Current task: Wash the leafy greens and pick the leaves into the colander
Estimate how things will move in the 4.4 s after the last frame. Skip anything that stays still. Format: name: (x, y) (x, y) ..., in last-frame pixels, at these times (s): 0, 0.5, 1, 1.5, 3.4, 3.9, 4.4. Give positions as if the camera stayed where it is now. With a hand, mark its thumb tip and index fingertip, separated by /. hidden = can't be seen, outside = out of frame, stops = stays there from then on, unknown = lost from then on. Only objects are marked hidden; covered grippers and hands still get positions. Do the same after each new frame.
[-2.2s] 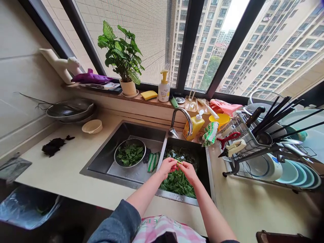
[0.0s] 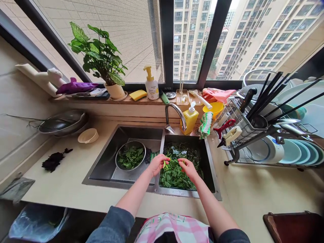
leafy green sprig: (172, 163) (171, 163) (174, 163) (180, 167) hidden hidden hidden
left hand: (168, 159)/(166, 159) (167, 156)/(164, 157) (168, 155)/(166, 157) (179, 171)/(180, 170) unknown
right hand: (179, 162)/(178, 161) (174, 162)/(175, 165) (179, 163)/(181, 165) (181, 160)/(181, 161) (130, 146)/(133, 142) (182, 157)/(183, 158) unknown

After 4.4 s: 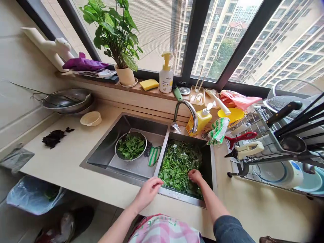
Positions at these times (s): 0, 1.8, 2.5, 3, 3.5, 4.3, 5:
leafy green sprig: hidden (153, 169) (146, 178) hidden hidden hidden hidden
left hand: (160, 184)/(163, 184) (155, 163)/(156, 163) (148, 172)/(147, 171) unknown

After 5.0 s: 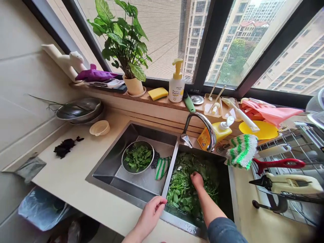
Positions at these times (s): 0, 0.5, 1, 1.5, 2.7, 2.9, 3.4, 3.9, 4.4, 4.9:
bunch of broad-leaved greens: hidden hidden (186, 186) (186, 201) (187, 211) (187, 213) (186, 215) (202, 210) (194, 204) (182, 192)
left hand: (165, 203)/(169, 203) (180, 205)/(183, 205) (186, 191)/(183, 191) (185, 196)/(187, 198) (183, 189)/(181, 187) (183, 186)/(181, 186) (191, 188)/(187, 187) (188, 189)/(186, 188) (184, 189)/(181, 189) (169, 194)/(164, 194)
right hand: (190, 175)/(190, 176) (182, 170)/(182, 174) (190, 201)/(187, 194) (190, 197)/(187, 200) (191, 184)/(189, 187) (186, 188)/(187, 191) (190, 183)/(188, 187) (195, 185)/(192, 180) (195, 182)/(191, 181) (181, 182)/(180, 181)

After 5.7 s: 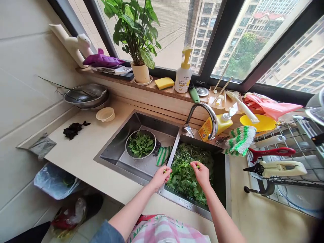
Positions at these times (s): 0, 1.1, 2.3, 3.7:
bunch of broad-leaved greens: (191, 175) (187, 180) (186, 182) (188, 185)
left hand: (173, 170)/(172, 172) (191, 171)/(188, 171) (191, 172)/(186, 167) (188, 168)/(181, 168)
right hand: (191, 163)/(190, 164) (189, 173)/(188, 176) (192, 177)/(189, 177) (192, 169)/(191, 172)

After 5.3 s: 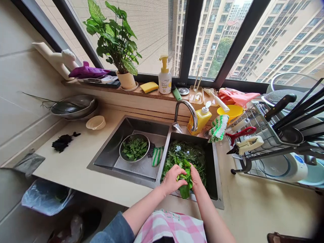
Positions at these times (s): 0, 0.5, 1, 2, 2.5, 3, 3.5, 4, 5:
bunch of broad-leaved greens: (185, 178) (191, 175) (175, 172) (128, 149) (129, 148) hidden hidden hidden hidden
left hand: (186, 181)/(187, 175) (172, 167)/(171, 166) (166, 167)/(165, 165) (47, 188)/(49, 187) (57, 188)/(54, 187) (79, 191)/(77, 189) (138, 176)/(139, 173) (161, 177)/(164, 177) (178, 175)/(179, 177)

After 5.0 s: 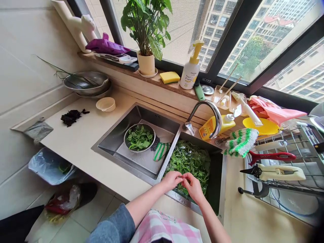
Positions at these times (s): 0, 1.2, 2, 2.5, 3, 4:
small leafy green sprig: (182, 178) (182, 175) (174, 178) (172, 181) (178, 177) (179, 173)
left hand: (182, 179)/(181, 182) (180, 175)/(184, 175) (176, 171)/(178, 175) (177, 170)/(177, 175) (184, 170)/(179, 173) (185, 176)/(180, 177)
right hand: (183, 179)/(183, 180) (183, 174)/(181, 176) (177, 158)/(176, 160) (178, 165)/(178, 167) (183, 177)/(182, 177) (184, 177)/(184, 179)

